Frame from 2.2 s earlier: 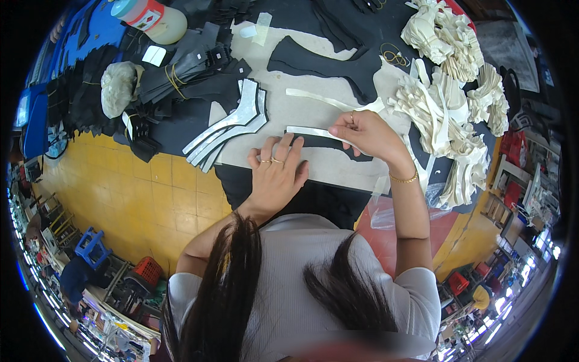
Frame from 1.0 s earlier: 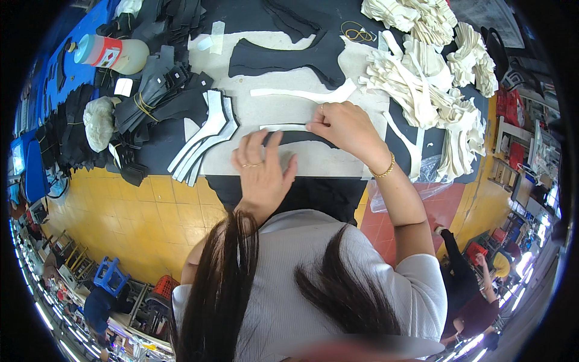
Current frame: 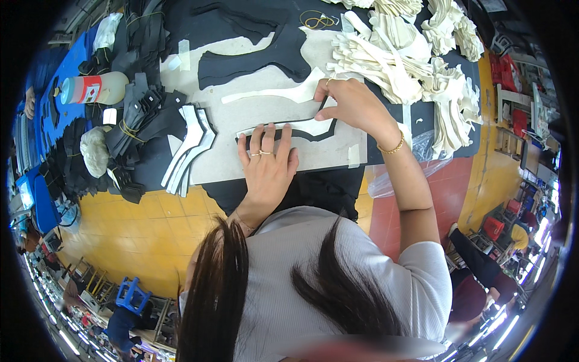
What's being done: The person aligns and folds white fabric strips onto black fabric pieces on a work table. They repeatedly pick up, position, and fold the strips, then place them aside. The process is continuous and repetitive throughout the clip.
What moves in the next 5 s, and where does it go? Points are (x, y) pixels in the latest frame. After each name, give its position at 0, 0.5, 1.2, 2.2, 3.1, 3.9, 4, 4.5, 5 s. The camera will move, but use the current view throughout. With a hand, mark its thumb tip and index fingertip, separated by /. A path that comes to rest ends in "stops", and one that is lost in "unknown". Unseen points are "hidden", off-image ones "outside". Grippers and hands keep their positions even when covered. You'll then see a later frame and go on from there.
white curved fabric strip: (303, 126) (299, 125) (299, 125) (315, 120) (307, 127) (310, 116) (312, 122) (231, 149) (176, 149)
black curved fabric piece: (300, 135) (294, 134) (295, 133) (321, 133) (304, 135) (319, 125) (324, 124) (246, 152) (181, 153)
white curved fabric strip: hidden hidden hidden hidden hidden (409, 104) (397, 108) (363, 120) (304, 150)
left hand: (292, 151)/(287, 126) (306, 155)/(306, 131) (317, 158)/(323, 136) (321, 147)/(319, 126) (309, 134)/(307, 115) (301, 124)/(297, 121) (304, 129)/(300, 125) (221, 153)/(215, 143) (241, 168)/(239, 159)
right hand: (319, 116)/(321, 101) (319, 118)/(322, 103) (328, 108)/(328, 93) (347, 101)/(347, 97) (313, 116)/(319, 120) (422, 110)/(426, 109) (413, 112)/(418, 111) (374, 127)/(380, 115) (310, 147)/(319, 142)

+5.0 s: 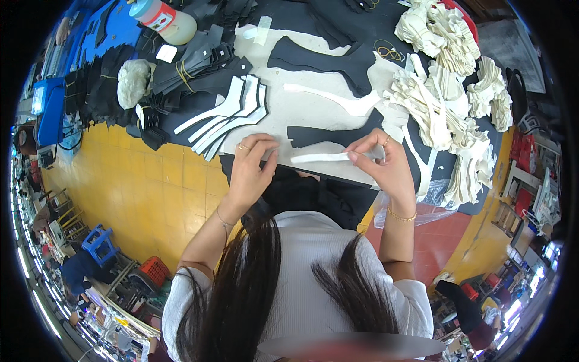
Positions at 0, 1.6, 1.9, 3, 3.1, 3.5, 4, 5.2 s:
white curved fabric strip: (344, 157) (341, 145) (342, 142) (345, 135) (345, 136) (342, 136) (344, 135) (348, 138)
black curved fabric piece: (330, 136) (330, 136) (330, 136) (330, 136) (330, 136) (330, 136) (349, 144) (347, 147)
left hand: (274, 154)/(276, 145) (292, 175)/(295, 154) (291, 173)/(294, 152) (294, 172)/(296, 147) (293, 172)/(296, 147) (291, 172)/(294, 147) (336, 181)/(340, 146) (351, 186)/(359, 150)
right hand: (349, 156)/(359, 154) (352, 142)/(359, 141) (351, 138)/(358, 137) (359, 135)/(368, 127) (359, 134)/(368, 125) (356, 135)/(366, 122) (357, 134)/(367, 120) (368, 135)/(383, 112)

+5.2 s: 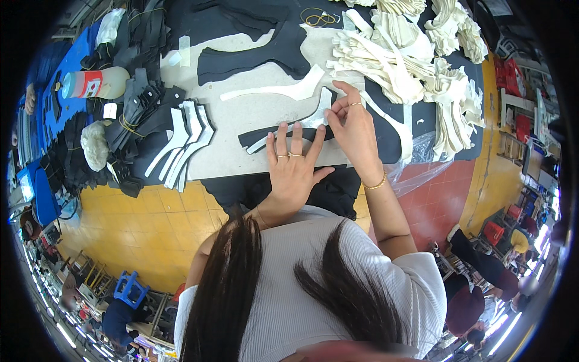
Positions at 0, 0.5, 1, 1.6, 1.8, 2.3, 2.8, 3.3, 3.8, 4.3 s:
white curved fabric strip: (306, 123) (306, 122) (305, 127) (262, 143) (260, 148) (248, 126) (175, 139) stops
black curved fabric piece: (308, 133) (308, 132) (306, 138) (252, 137) (252, 140) (263, 135) (179, 144) stops
white curved fabric strip: (285, 91) (285, 91) (285, 91) (274, 88) (268, 91) (333, 61) (310, 102) (362, 108) (354, 125) (260, 127)
black curved fabric piece: hidden hidden hidden hidden hidden (283, 141) (283, 141) (286, 104) (309, 125) (252, 119)
left hand: (329, 168)/(323, 131) (329, 167)/(323, 130) (321, 170)/(321, 136) (313, 138)/(308, 117) (313, 137)/(309, 126) (238, 134)/(232, 126) (255, 132)/(241, 116) (268, 76)/(257, 67) (314, 95)/(315, 80) (264, 155)/(249, 131)
right hand: (328, 113)/(335, 84) (332, 111)/(339, 82) (324, 102)/(352, 72) (280, 90)/(276, 81) (281, 92)/(276, 85) (333, 72)/(331, 70) (314, 105)/(315, 103) (361, 110)/(358, 108) (359, 123)/(355, 126) (263, 124)/(270, 127)

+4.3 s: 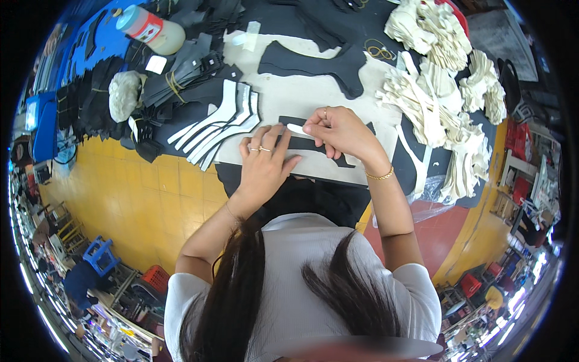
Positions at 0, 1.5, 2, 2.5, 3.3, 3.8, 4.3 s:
white curved fabric strip: (303, 130) (325, 130) (321, 130) (327, 134) stops
black curved fabric piece: (297, 121) (318, 132) (318, 132) (329, 129) (327, 139) stops
left hand: (294, 158)/(289, 131) (299, 157)/(290, 123) (305, 157)/(301, 125) (324, 162)/(320, 131) (329, 169)/(336, 142) (331, 172)/(340, 144) (332, 172)/(340, 144)
right hand: (307, 129)/(310, 134) (329, 129)/(335, 131) (329, 131)/(336, 133) (339, 135)/(350, 131) (354, 133)/(361, 121) (357, 131)/(364, 116) (354, 131)/(371, 113)

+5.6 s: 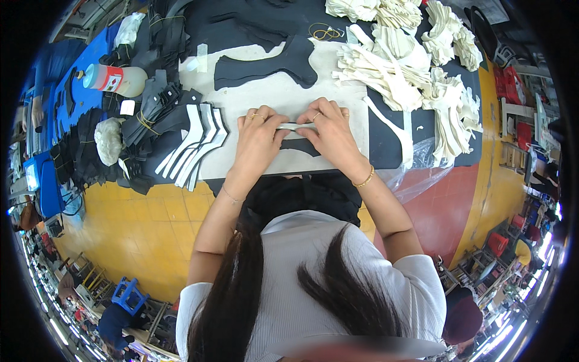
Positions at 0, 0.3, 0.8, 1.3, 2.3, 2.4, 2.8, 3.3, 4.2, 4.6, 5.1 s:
white curved fabric strip: (294, 127) (294, 127) (293, 127) (293, 127) (295, 131) (303, 130) (284, 117) (239, 105) (209, 115) stops
black curved fabric piece: (294, 123) (294, 123) (293, 123) (293, 124) (292, 133) (302, 124) (284, 123) (243, 112) (212, 120) stops
white curved fabric strip: hidden hidden hidden hidden (305, 127) (339, 113) (411, 101) (291, 142) (344, 114) (305, 115) (260, 122)
black curved fabric piece: (297, 145) (297, 145) (297, 145) (297, 145) (297, 145) (297, 145) (297, 145) (291, 128) (301, 125) (293, 119) (252, 119)
right hand: (301, 132)/(302, 124) (301, 132)/(305, 123) (302, 132)/(306, 123) (302, 132)/(306, 123) (319, 134)/(326, 129) (340, 125)/(347, 122) (408, 107)/(404, 90) (305, 148)/(306, 142) (341, 117)/(339, 116) (308, 114)/(311, 117) (262, 121)/(271, 124)

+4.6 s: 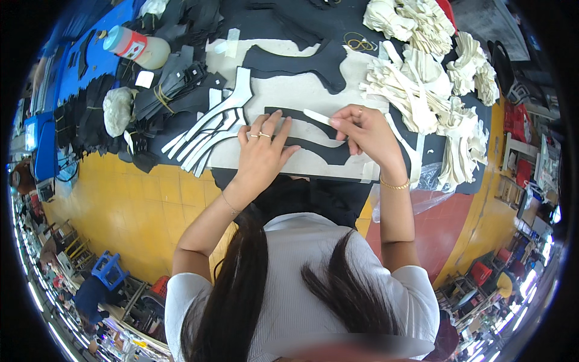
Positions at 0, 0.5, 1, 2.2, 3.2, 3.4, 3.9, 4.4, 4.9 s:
white curved fabric strip: (327, 120) (280, 118) (284, 116) (284, 115) (303, 122) (315, 123) (319, 119) (317, 119) (316, 123)
black curved fabric piece: (313, 121) (272, 113) (284, 121) (283, 121) (303, 118) (315, 117) (320, 124) (316, 124) (314, 128)
left hand: (294, 147)/(290, 120) (296, 157)/(288, 129) (300, 159)/(292, 134) (292, 154)/(280, 135) (305, 148)/(296, 119) (312, 149)/(308, 119) (317, 148)/(310, 118) (328, 158)/(330, 124) (323, 164)/(327, 127)
right hand: (331, 120)/(332, 123) (282, 118)/(290, 123) (286, 114)/(291, 120) (290, 113)/(295, 118) (308, 120)/(317, 120) (330, 121)/(337, 116) (340, 109)/(348, 84) (341, 112)/(345, 87) (335, 122)/(350, 96)

